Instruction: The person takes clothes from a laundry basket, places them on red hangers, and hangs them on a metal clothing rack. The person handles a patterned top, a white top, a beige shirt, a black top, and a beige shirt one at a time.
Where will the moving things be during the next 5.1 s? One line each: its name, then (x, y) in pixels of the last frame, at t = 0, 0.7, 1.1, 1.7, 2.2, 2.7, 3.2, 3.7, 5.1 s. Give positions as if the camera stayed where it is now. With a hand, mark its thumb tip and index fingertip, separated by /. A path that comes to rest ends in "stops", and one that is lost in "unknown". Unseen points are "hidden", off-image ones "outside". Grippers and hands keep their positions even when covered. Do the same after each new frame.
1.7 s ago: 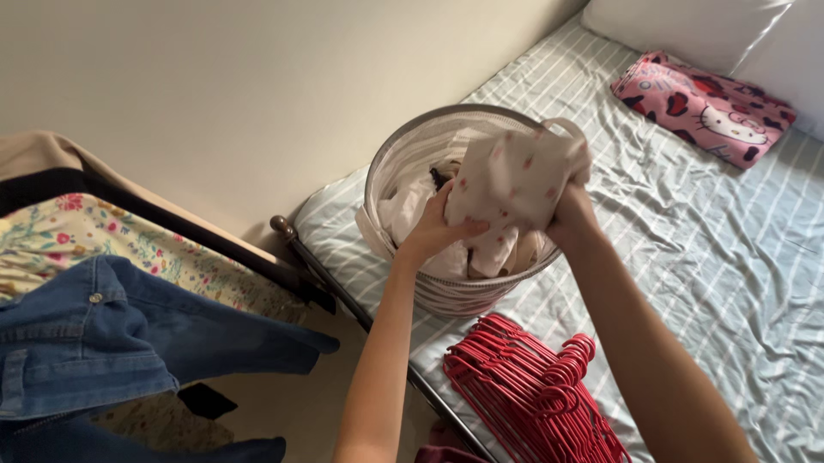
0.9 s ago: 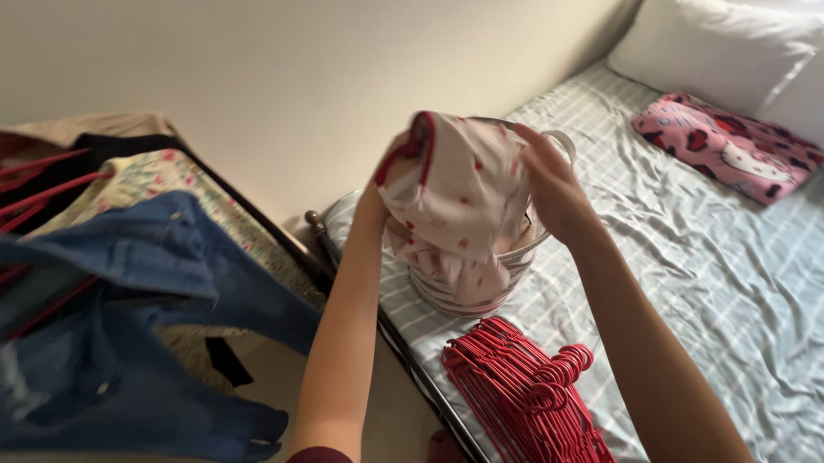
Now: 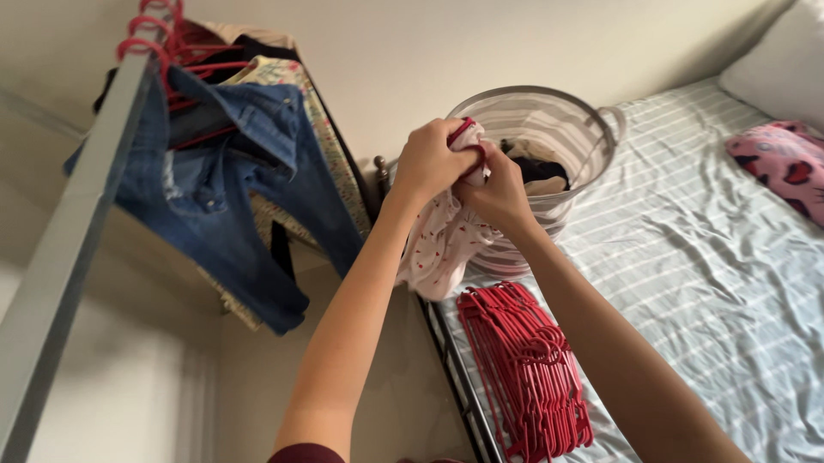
pale pink patterned camisole with red straps: (444, 231) (342, 258) (344, 272) (340, 255) (397, 286) (461, 331) (464, 353) (457, 347) (420, 290)
red plastic hanger: hidden hidden hidden hidden hidden hidden (515, 363) (509, 356) (441, 174)
left hand: (473, 153)/(467, 140) (329, 190)/(341, 163) (280, 189)/(277, 191) (314, 186)/(307, 162) (464, 257)/(450, 227) (467, 297)/(461, 282) (472, 309)/(466, 297) (468, 303)/(462, 291) (379, 203)/(378, 187)
right hand: (457, 182)/(463, 153) (429, 166)/(424, 164) (427, 153)/(416, 139) (432, 160)/(425, 150) (483, 246)/(473, 235) (538, 310)/(536, 304) (515, 361)/(530, 365) (520, 351)/(526, 348) (476, 180)/(474, 193)

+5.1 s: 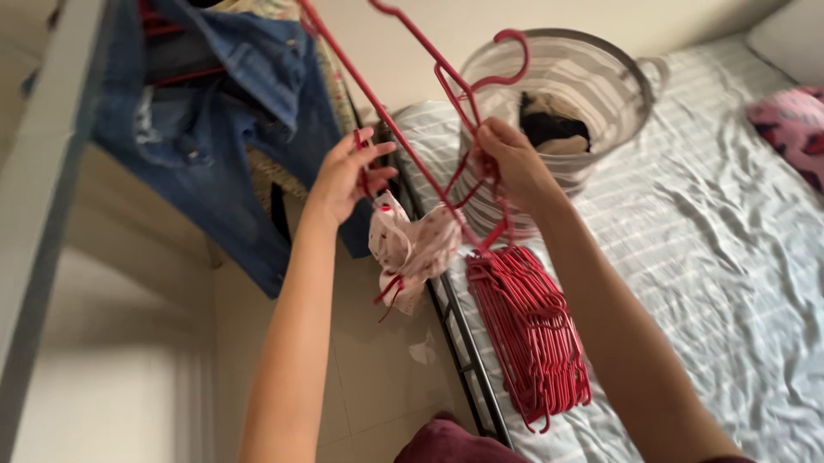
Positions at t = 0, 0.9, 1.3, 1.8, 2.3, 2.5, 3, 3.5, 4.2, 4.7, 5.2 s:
pale pink patterned camisole with red straps: (412, 248) (356, 244) (363, 243) (375, 235) (369, 231) (360, 228) (343, 245) (332, 228) (331, 248) (305, 237) (292, 216)
red plastic hanger: (444, 122) (406, 129) (387, 145) (378, 153) (318, 142) (331, 127) (320, 111) (285, 91) (278, 101) (236, 81) (205, 103)
left hand: (374, 150)/(373, 134) (229, 160)/(226, 134) (306, 183)/(277, 144) (275, 161)/(274, 150) (210, 162)/(205, 148) (227, 149)/(221, 135) (211, 145)/(210, 134) (248, 167)/(217, 144) (380, 203)/(356, 199) (127, 136)/(82, 122) (102, 128)/(98, 129)
right hand: (482, 131)/(478, 145) (457, 111)/(459, 115) (428, 126)/(429, 128) (450, 111)/(444, 112) (501, 54)/(478, 45) (443, 60)/(423, 46) (423, 96)/(416, 71) (401, 75)/(406, 75) (384, 76)/(388, 74) (345, 52)/(349, 49) (292, 68)/(299, 73)

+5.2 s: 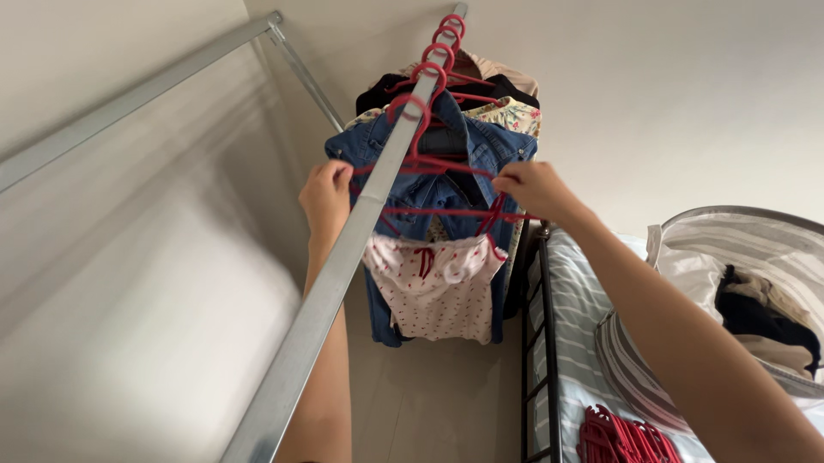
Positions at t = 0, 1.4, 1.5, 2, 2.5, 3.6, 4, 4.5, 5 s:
pale pink patterned camisole with red straps: (438, 286) (397, 284) stops
white top with black straps: (689, 277) (689, 277) (689, 277) (648, 288) (790, 283) (746, 281) (721, 348) (693, 391) (684, 390)
left hand: (352, 171)/(348, 170) (568, 253)/(574, 244) (604, 270)/(608, 264) (629, 338)/(626, 329) (761, 279)/(777, 272) (684, 291)/(682, 270) (662, 299)/(648, 303) (624, 269)/(616, 268) (643, 321)/(619, 266)
right hand: (498, 181)/(498, 185) (675, 263)/(663, 250) (716, 286)/(703, 273) (763, 329)/(751, 319) (721, 324)/(765, 313) (725, 317)/(707, 312) (737, 339)/(713, 341) (711, 328)/(695, 320) (686, 282)/(656, 285)

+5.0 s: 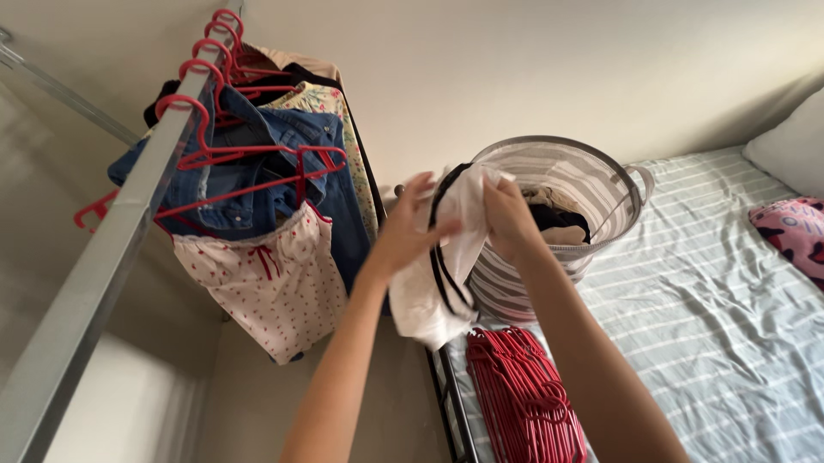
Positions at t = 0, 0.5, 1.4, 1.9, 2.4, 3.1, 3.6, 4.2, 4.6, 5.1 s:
white top with black straps: (444, 257) (436, 251) (431, 230) (442, 232) (431, 254) (392, 279) (398, 306) (372, 279) (365, 295) (374, 299)
left hand: (456, 217)/(430, 179) (404, 207)/(414, 192) (381, 123)/(400, 116) (425, 178)/(426, 166) (382, 206)/(370, 188) (400, 199)/(404, 196) (431, 234)/(413, 220) (370, 209)/(366, 213) (357, 205)/(356, 221) (344, 165)/(356, 182)
right hand: (482, 173)/(464, 184) (509, 170)/(495, 190) (483, 179)/(476, 163) (519, 155)/(485, 161) (514, 150)/(501, 177) (442, 271)/(440, 263) (415, 216)/(423, 221) (456, 212)/(463, 210) (440, 243)/(454, 245) (515, 259)/(498, 241)

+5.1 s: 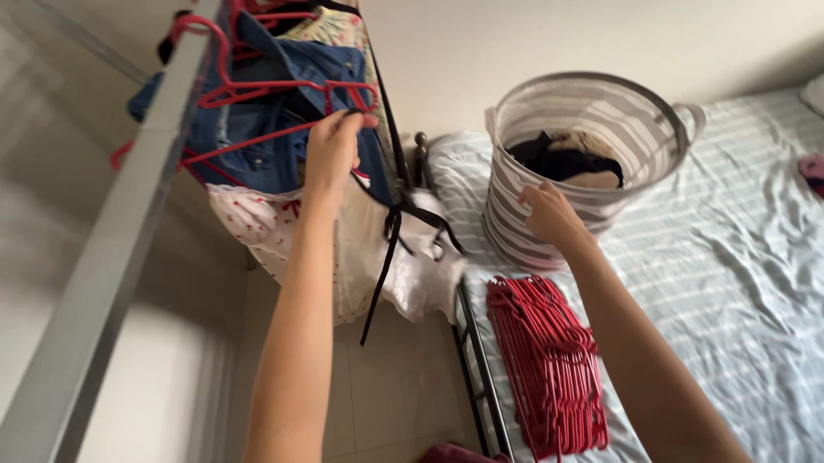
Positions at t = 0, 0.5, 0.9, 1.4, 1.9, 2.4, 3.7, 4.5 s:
white top with black straps: (397, 257) (395, 292) (441, 323) (456, 312) (435, 301) (401, 291) (345, 281) (409, 254)
red plastic hanger: hidden hidden (506, 370) (518, 361) (566, 261) (518, 213) (497, 45) (384, 186)
left hand: (360, 115)/(373, 134) (467, 253)/(465, 228) (486, 273)/(487, 251) (475, 262)/(477, 243) (437, 218)/(449, 211) (425, 193)/(424, 189) (350, 115)/(346, 125) (279, 216)/(274, 218)
right hand: (537, 217)/(519, 199) (534, 305)/(543, 302) (510, 372)/(533, 368) (527, 355)/(531, 357) (588, 263)/(588, 258) (538, 205)/(538, 197) (438, 241)/(438, 249) (530, 152)/(521, 156)

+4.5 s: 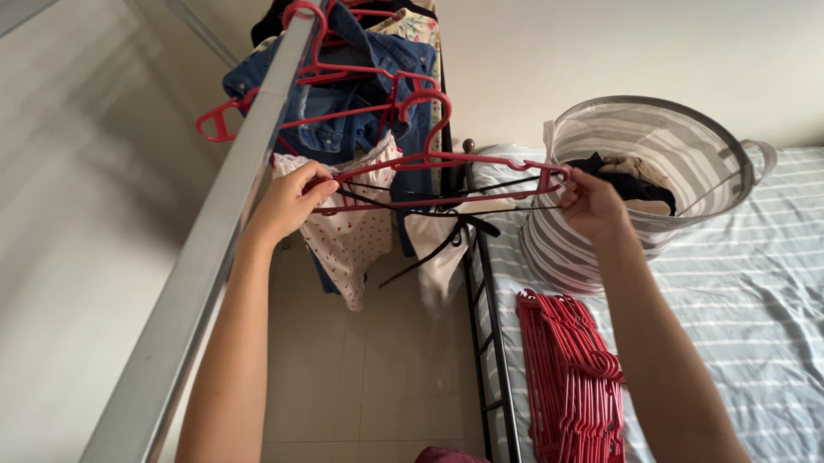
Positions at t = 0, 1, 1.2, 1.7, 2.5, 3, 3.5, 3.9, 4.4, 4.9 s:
white top with black straps: (444, 244) (413, 287) (422, 273) (390, 247) (362, 224) (370, 230) (370, 232) (354, 232) (338, 237) (338, 237)
red plastic hanger: (431, 176) (425, 159) (418, 164) (358, 115) (340, 123) (346, 124) (341, 127) (317, 155) (280, 160) (280, 160)
left hand: (334, 186)/(328, 188) (330, 181)/(325, 187) (322, 186)/(317, 193) (271, 118)/(259, 102) (254, 109)/(246, 91) (258, 95)/(254, 90) (259, 94)/(257, 90) (249, 101)/(249, 91) (395, 98)/(396, 86) (595, 154)/(601, 154)
right hand: (575, 168)/(566, 170) (510, 162)/(511, 148) (502, 163)/(509, 164) (416, 112)/(426, 111) (383, 54)/(385, 34) (384, 61)/(386, 58) (377, 68)/(379, 66) (371, 80)/(372, 76) (497, 78)/(510, 64) (675, 157)/(675, 158)

